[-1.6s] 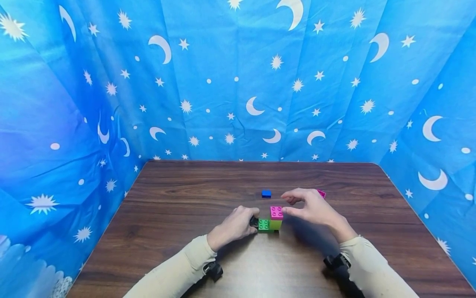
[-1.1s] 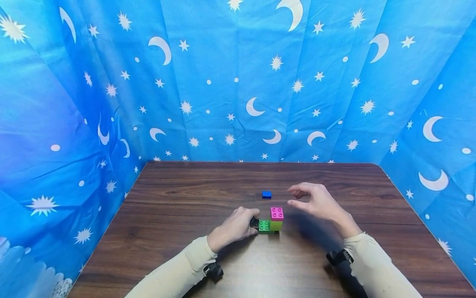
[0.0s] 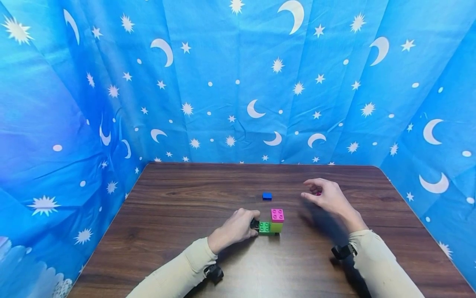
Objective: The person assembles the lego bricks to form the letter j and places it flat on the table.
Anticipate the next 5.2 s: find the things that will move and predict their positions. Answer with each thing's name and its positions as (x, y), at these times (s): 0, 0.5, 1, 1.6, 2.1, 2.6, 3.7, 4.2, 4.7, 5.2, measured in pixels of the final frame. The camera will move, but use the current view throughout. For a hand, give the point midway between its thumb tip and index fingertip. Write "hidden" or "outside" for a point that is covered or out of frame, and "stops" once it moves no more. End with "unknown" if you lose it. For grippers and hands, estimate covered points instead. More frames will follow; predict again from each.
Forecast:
pink square lego brick: (316, 193) (316, 193) (316, 193) (318, 195) (318, 194) (318, 194) (307, 195) (301, 193) (296, 192) (292, 192)
right hand: (306, 189) (311, 189) (314, 191) (316, 193) (317, 196) (317, 195) (310, 194) (306, 194) (301, 194) (297, 193)

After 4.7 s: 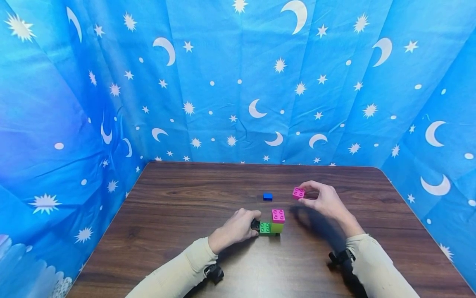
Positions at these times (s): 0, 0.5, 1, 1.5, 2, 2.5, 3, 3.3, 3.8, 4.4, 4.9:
pink square lego brick: (298, 193) (295, 193) (291, 195) (288, 199) (286, 202) (284, 206) (283, 209) (281, 211) stops
right hand: (302, 195) (298, 194) (295, 195) (291, 199) (289, 203) (288, 207) (286, 210) (286, 211) stops

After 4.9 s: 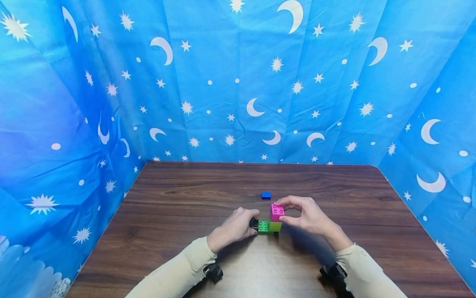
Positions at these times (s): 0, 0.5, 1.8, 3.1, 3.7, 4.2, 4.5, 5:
pink square lego brick: (277, 210) (278, 211) (276, 197) (273, 196) (271, 200) (270, 202) stops
right hand: (281, 212) (281, 213) (278, 201) (277, 198) (275, 202) (274, 204) stops

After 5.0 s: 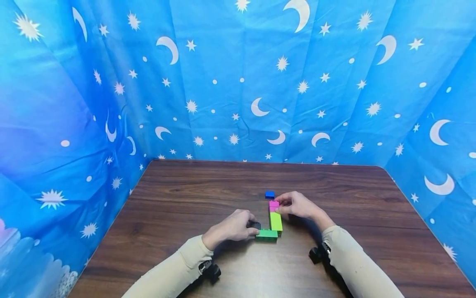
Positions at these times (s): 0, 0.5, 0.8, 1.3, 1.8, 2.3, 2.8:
right hand: (278, 206) (280, 196) (278, 193) stops

